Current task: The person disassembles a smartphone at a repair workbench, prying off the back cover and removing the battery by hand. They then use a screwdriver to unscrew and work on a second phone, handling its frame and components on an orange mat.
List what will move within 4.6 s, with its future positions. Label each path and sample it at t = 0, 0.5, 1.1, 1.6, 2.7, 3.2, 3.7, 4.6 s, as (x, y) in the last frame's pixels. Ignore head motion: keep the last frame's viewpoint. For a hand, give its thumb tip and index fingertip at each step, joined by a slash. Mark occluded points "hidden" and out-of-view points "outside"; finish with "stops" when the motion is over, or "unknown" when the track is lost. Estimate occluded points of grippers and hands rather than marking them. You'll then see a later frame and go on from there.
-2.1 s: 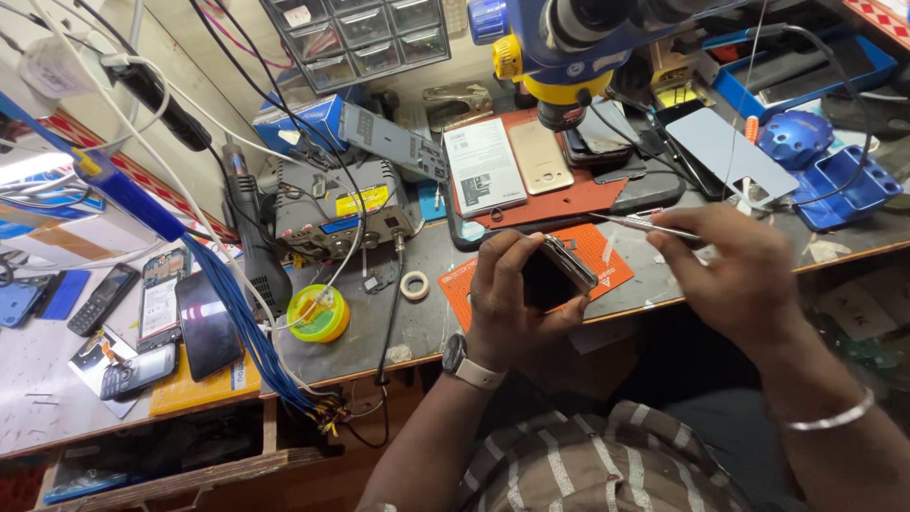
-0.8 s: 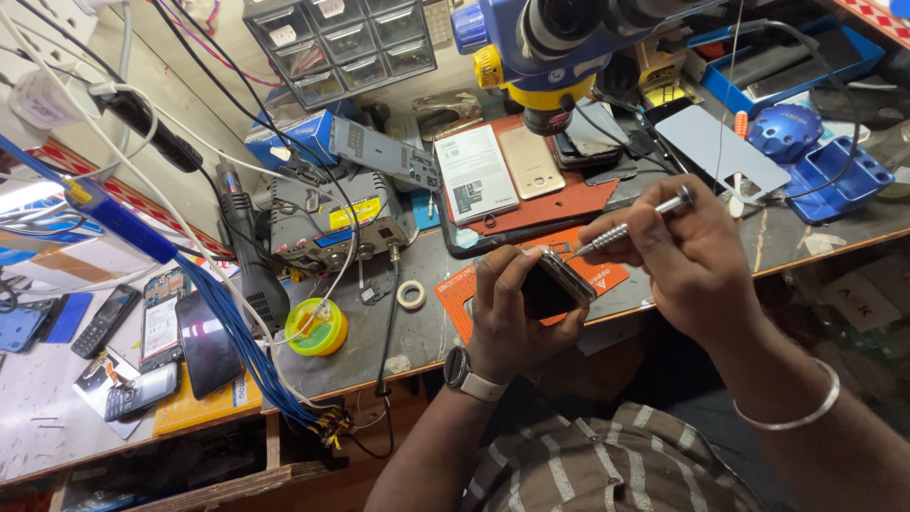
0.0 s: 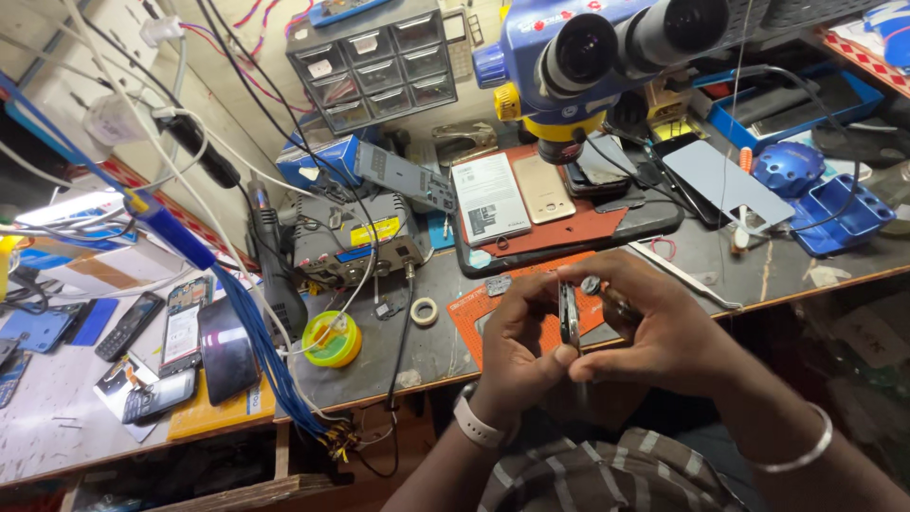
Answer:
smartphone body with black screen: (564, 313) (555, 326) (535, 292) (535, 302) (535, 307) (528, 310) (508, 300) (502, 297)
silver phone housing frame: (573, 313) (585, 368) (642, 316) (608, 278) (604, 278) (607, 274) (545, 283) (512, 282)
silver precision screwdriver: (603, 293) (630, 309) (682, 235) hidden (635, 262) (622, 274) (581, 292) (554, 287)
left hand: (573, 352)/(558, 275) (536, 304)/(561, 310) (491, 252)/(542, 241) (499, 258)/(545, 261) (505, 262)/(541, 264) (466, 271)/(527, 261) (449, 273)/(508, 250) (475, 277)/(496, 255)
right hand: (583, 374)/(572, 282) (586, 362)/(619, 319) (670, 247)/(655, 256) (585, 216)/(607, 195) (599, 290)/(640, 272) (591, 317)/(644, 280) (542, 330)/(560, 271) (518, 325)/(530, 260)

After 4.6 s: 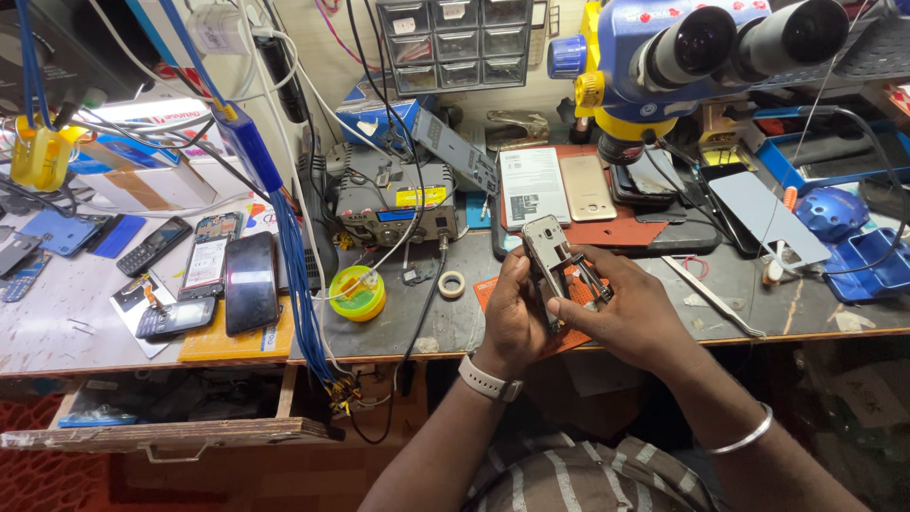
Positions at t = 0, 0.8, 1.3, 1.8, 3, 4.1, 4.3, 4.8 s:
smartphone body with black screen: (540, 282) (543, 284) (547, 276) (561, 274) (581, 300) (598, 307) (602, 311) (603, 314)
silver phone housing frame: (553, 269) (556, 271) (554, 269) (552, 271) (581, 297) (598, 307) (602, 311) (603, 314)
silver precision screwdriver: (593, 280) (597, 281) (591, 291) (588, 289) (650, 330) (674, 337) (675, 341) (668, 343)
left hand: (519, 257)/(542, 241) (520, 257)/(544, 241) (527, 258)/(541, 240) (526, 261)/(541, 249) (545, 237)/(552, 247) (555, 251)/(560, 260) (555, 257)/(565, 277) (548, 268)/(549, 287)
right hand: (554, 308)/(574, 252) (558, 308)/(575, 259) (551, 320)/(573, 254) (558, 326)/(564, 263) (621, 321)/(637, 357) (639, 325)/(649, 349) (642, 328)/(657, 345) (630, 337)/(646, 342)

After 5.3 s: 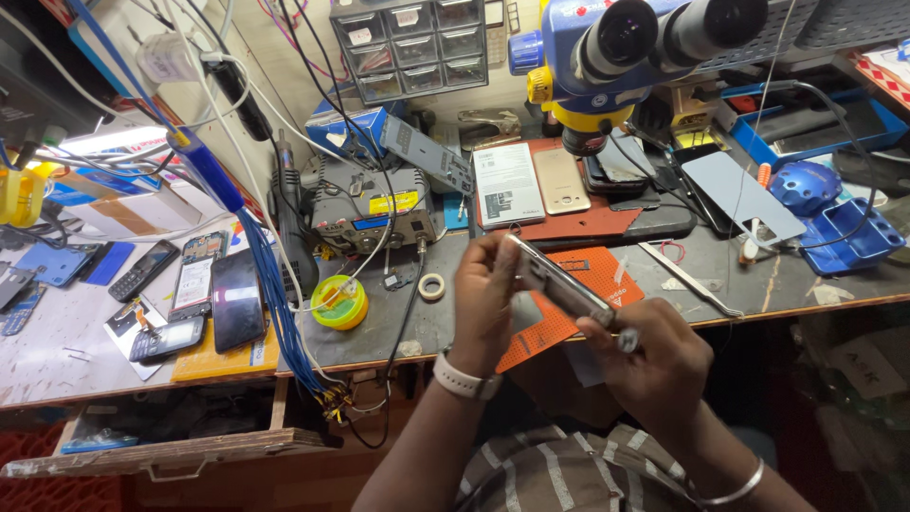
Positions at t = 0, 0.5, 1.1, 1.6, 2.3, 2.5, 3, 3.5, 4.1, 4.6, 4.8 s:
smartphone body with black screen: (560, 287) (541, 285) (556, 287) (580, 271) (555, 268) (557, 267) (552, 270) (534, 266) (533, 267) (556, 255) (556, 264)
silver phone housing frame: (562, 280) (532, 294) (535, 279) (526, 275) (521, 279) (519, 277) (515, 276) (522, 280) (526, 276) (548, 261) (547, 266)
silver precision screwdriver: (627, 341) (590, 328) (596, 323) (603, 303) (596, 310) (598, 310) (592, 316) (583, 305) (601, 295) (611, 289) (613, 293)
left hand: (507, 242)/(517, 243) (480, 253)/(524, 216) (506, 249)/(535, 221) (476, 258)/(513, 212) (484, 251)/(497, 226) (487, 258)/(484, 226) (487, 254)/(489, 228) (485, 244)/(505, 220) (503, 242)/(496, 212) (552, 276)/(554, 251) (533, 249)/(544, 240)
right hand: (584, 324)/(611, 325) (547, 357)/(581, 298) (559, 355)/(563, 309) (560, 335)/(570, 283) (551, 333)/(557, 293) (554, 333)/(558, 297) (542, 340)/(553, 297) (535, 327)/(571, 272) (574, 307)/(566, 308) (578, 299)/(578, 302) (575, 300)/(573, 299)

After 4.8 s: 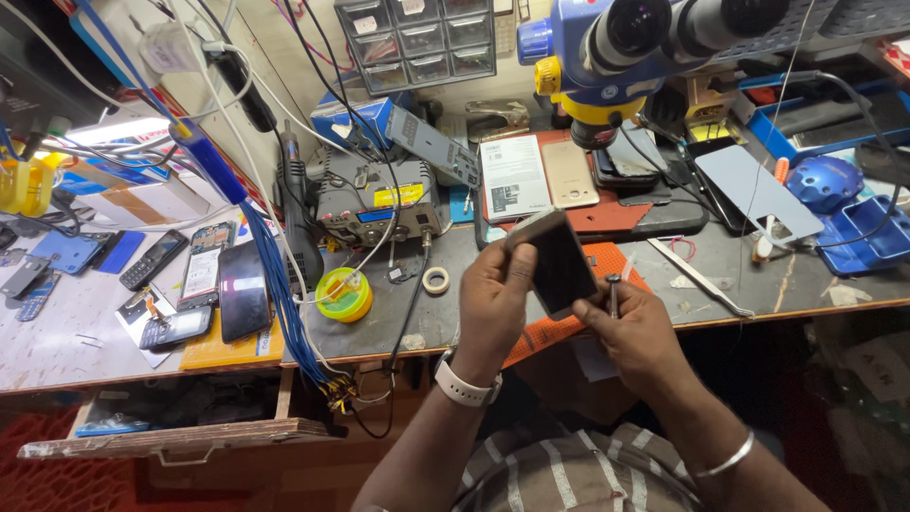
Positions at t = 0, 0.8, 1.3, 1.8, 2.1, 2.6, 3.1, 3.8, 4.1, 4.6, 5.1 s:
smartphone body with black screen: (555, 265) (579, 262) (568, 271) (554, 278) (555, 282) (591, 259) (595, 258) (624, 284) (599, 277) (592, 272) (584, 264)
silver phone housing frame: (546, 266) (579, 259) (568, 268) (554, 275) (555, 281) (591, 263) (595, 262) (624, 282) (602, 275) (593, 269) (584, 261)
silver precision screwdriver: (613, 294) (633, 267) (611, 266) (605, 263) (605, 266) (690, 259) (696, 258) (662, 300) (716, 308) (673, 321) (661, 309)
left hand: (531, 250)/(542, 241) (557, 267)/(563, 254) (562, 280)/(562, 260) (549, 286)/(553, 270) (553, 290)/(557, 277) (539, 275)/(538, 263) (550, 277)/(553, 281) (610, 293)/(616, 270) (588, 277)/(589, 261) (588, 273)/(588, 256) (586, 267)/(584, 254)
right hand: (574, 301)/(573, 300) (592, 278)/(593, 257) (575, 278)/(581, 265) (565, 287)/(565, 278) (567, 289)/(571, 283) (654, 241)/(650, 243) (648, 261)/(648, 255) (619, 296)/(622, 289) (744, 269)/(688, 283) (621, 306)/(619, 288) (611, 296)/(608, 273)

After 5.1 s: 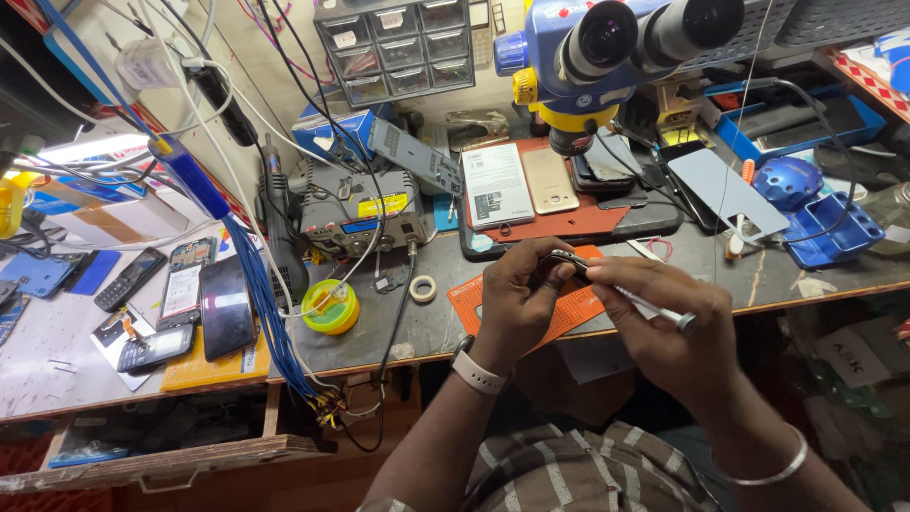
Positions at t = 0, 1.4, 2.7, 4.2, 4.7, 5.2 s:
smartphone body with black screen: (572, 263) (560, 255) (561, 264) (553, 248) (542, 246) (538, 244)
silver phone housing frame: (572, 260) (560, 251) (558, 263) (553, 243) (542, 243) (538, 240)
silver precision screwdriver: (647, 303) hidden (596, 259) (642, 264) (609, 304) (622, 255)
left hand: (573, 266)/(571, 253) (555, 253)/(554, 243) (556, 269)/(560, 259) (560, 249)/(556, 242) (545, 249)/(547, 243) (533, 247)/(540, 237)
right hand: (599, 293)/(596, 271) (591, 308)/(585, 294) (577, 270)/(594, 268) (588, 259)/(580, 246) (562, 278)/(558, 254) (569, 258)/(565, 245)

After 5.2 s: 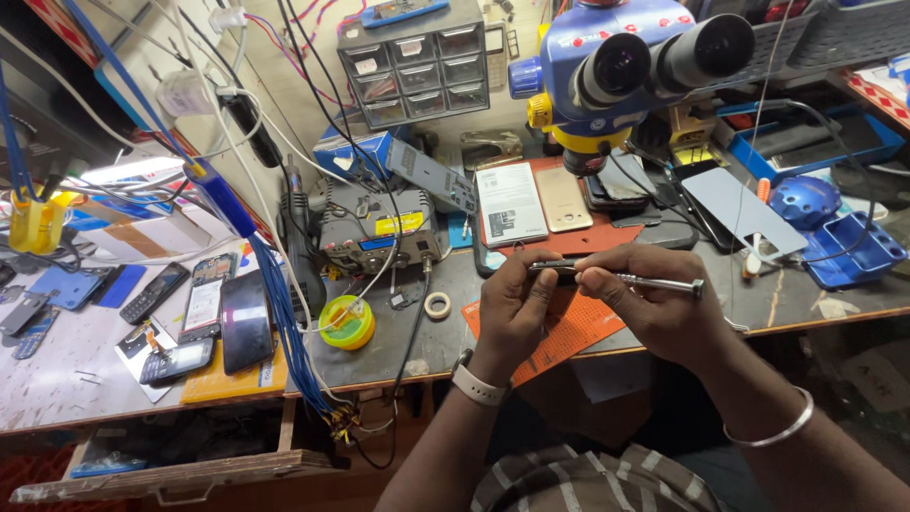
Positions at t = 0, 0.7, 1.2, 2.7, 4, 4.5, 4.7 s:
smartphone body with black screen: (557, 269) (548, 270) (542, 273) (491, 310) (510, 309) stops
silver phone housing frame: (557, 265) (547, 265) (542, 268) (488, 310) (510, 309) stops
silver precision screwdriver: (643, 282) (623, 266) (612, 303) (657, 266) (601, 186) hidden hidden
left hand: (553, 272)/(560, 262) (554, 270)/(557, 260) (559, 270)/(557, 259) (475, 266)/(505, 266) (462, 275)/(523, 270) stops
right hand: (589, 283)/(585, 270) (571, 273)/(568, 265) (564, 290)/(560, 276) (626, 281)/(644, 281) (593, 235)/(597, 230) (590, 212)/(586, 203) (598, 196)/(589, 178)

